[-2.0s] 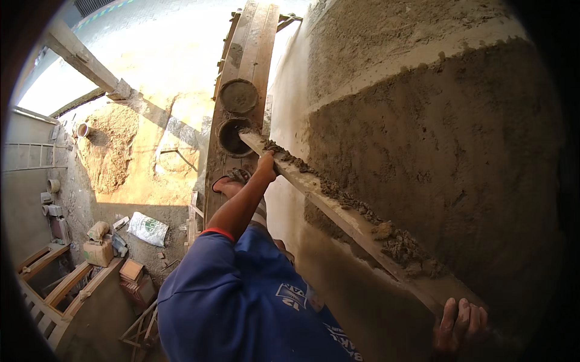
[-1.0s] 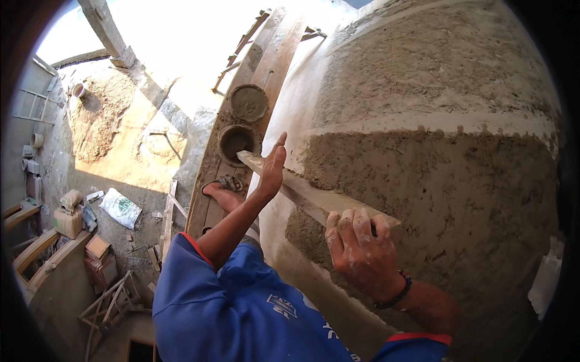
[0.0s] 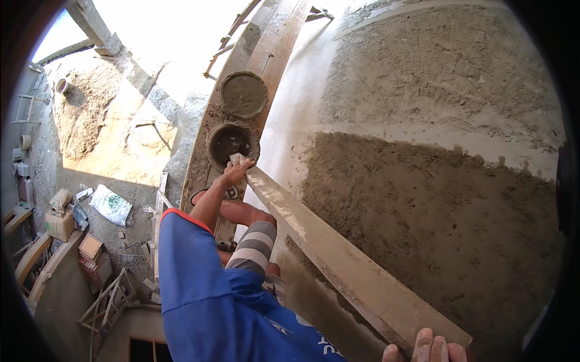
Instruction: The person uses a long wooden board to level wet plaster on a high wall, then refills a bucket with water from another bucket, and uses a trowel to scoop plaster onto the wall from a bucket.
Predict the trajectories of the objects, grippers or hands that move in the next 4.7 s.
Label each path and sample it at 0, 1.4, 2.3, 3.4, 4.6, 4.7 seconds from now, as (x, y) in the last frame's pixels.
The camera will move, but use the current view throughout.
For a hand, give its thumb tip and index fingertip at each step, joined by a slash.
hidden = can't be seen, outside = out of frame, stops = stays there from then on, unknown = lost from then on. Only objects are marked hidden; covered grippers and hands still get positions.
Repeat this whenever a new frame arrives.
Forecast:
long wooden screed board: (317, 243) (472, 271) (519, 286) (517, 306) (500, 315) (498, 315)
left hand: (252, 162)/(254, 162) (505, 239)/(498, 223) (549, 264)/(556, 233) unknown
right hand: (401, 346)/(401, 337) outside (384, 360)/outside (381, 352)/(390, 359) (370, 349)/(376, 356) (369, 349)/(376, 357)

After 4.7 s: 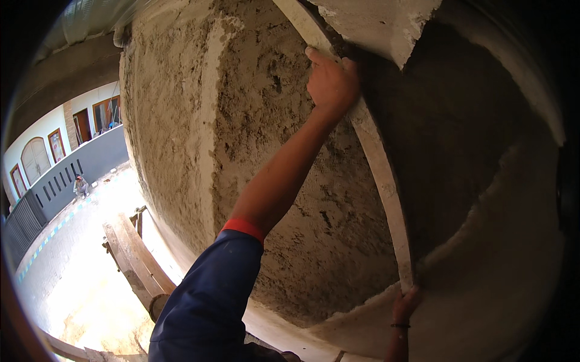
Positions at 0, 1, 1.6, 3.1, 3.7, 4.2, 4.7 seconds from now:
long wooden screed board: (369, 134) (291, 175) (323, 122) (374, 91) (363, 164) (400, 84) (353, 145)
left hand: (347, 62)/(304, 53) (266, 129)/(240, 125) (288, 51)/(251, 48) (225, 84)/(234, 91) (237, 135)/(244, 142) (240, 87)/(250, 90) (218, 126)/(227, 131)
right hand: (403, 291)/(416, 283) (381, 300)/(390, 286) (388, 281)/(405, 261) (503, 124)/(503, 95) (486, 196)/(486, 179) (523, 116)/(523, 90) (482, 167)/(480, 147)

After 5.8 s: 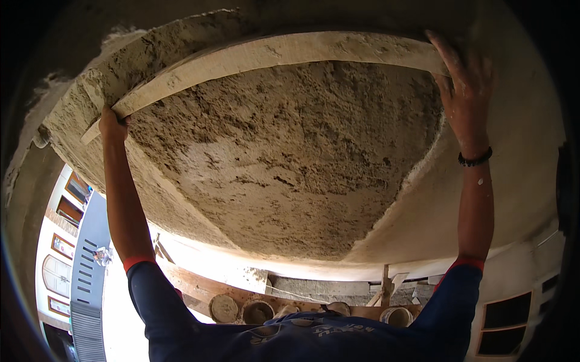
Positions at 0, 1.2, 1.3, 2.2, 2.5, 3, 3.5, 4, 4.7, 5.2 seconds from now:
long wooden screed board: (245, 57) (278, 190) (277, 185) (269, 273) (291, 288) (296, 288) (258, 301) (231, 344) (315, 296) (331, 273)
left hand: (108, 104)/(117, 106) (185, 187)/(191, 183) (177, 186)/(183, 181) (220, 272)/(224, 272) (254, 292)/(257, 291) (274, 308)/(275, 301) (252, 321)/(253, 310) (254, 337)/(230, 312) (266, 310)/(271, 301) (252, 292)/(258, 280)
right hand: (439, 72)/(433, 40) (405, 194)/(397, 184) (407, 189)/(399, 178) (442, 224)/(455, 202) (451, 208)/(456, 187) (319, 272)/(301, 253) (232, 309)/(212, 285) (242, 318)/(222, 302) (409, 358)/(479, 333) (512, 192)/(504, 153)

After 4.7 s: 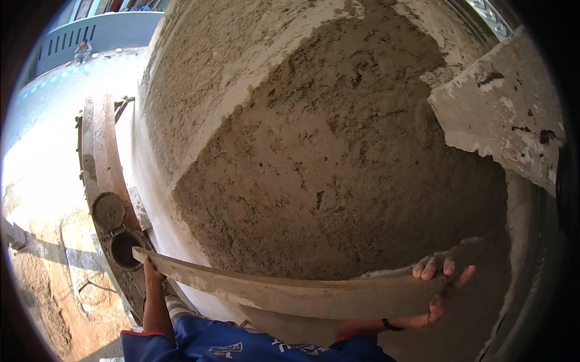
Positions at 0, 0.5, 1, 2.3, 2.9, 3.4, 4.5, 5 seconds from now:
long wooden screed board: (258, 291) (280, 286) (296, 291) (357, 266) (384, 256) (448, 238) (394, 255) (449, 243)
left hand: (146, 255)/(156, 253) (163, 232)/(175, 230) (210, 245)/(224, 249) (376, 289)/(366, 271) (405, 273)/(391, 259) (461, 257)/(450, 244) (416, 273)/(395, 253) (463, 265)/(458, 252)
right hand: (436, 307)/(476, 267) (433, 314)/(437, 297) (382, 320)/(395, 306) (339, 328)/(357, 324) (359, 321)/(375, 319) (399, 314)/(417, 311) (367, 323)/(383, 320) (388, 314)/(405, 316)

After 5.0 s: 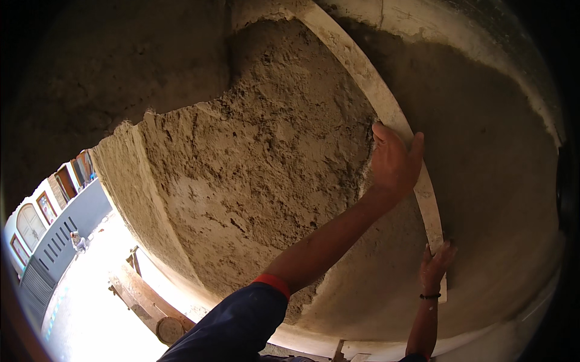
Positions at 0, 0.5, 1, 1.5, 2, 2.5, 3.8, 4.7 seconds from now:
long wooden screed board: (397, 127) (383, 154) (377, 151) (351, 224) (316, 281) (269, 329) (165, 305) (126, 263)
left hand: (419, 136)/(390, 131) (406, 160)/(379, 158) (401, 156)/(373, 157) (365, 228)/(335, 228) (311, 278)/(297, 274) (238, 304)/(231, 312) (161, 300)/(157, 296) (126, 259)/(121, 258)
right hand: (427, 251)/(446, 239) (425, 260)/(441, 247) (426, 257)/(442, 243) (410, 283)/(420, 268) (382, 313)/(383, 300) (319, 348)/(310, 332) (341, 353)/(341, 353) (303, 356)/(304, 357)

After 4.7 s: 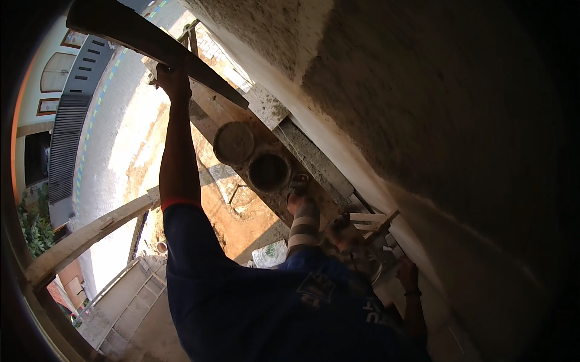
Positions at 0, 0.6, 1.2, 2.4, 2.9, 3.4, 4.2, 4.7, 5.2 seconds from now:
long wooden screed board: (181, 62) (181, 64) (220, 45) (225, 66) stops
left hand: (182, 58)/(172, 58) (189, 70)/(180, 73) (218, 45)/(212, 44) (250, 207)/(249, 206) (261, 246)/(258, 241) (277, 197)/(270, 187) (316, 202)/(308, 188) (299, 203)/(293, 194) (302, 195)/(295, 186)
right hand: (399, 264)/(398, 261) (397, 262)/(397, 258) (394, 271)/(395, 265) (394, 286)/(392, 292) (379, 296)/(376, 298) (343, 302)/(341, 300) (343, 288)/(342, 286) (333, 286)/(334, 283) (344, 281)/(343, 280)

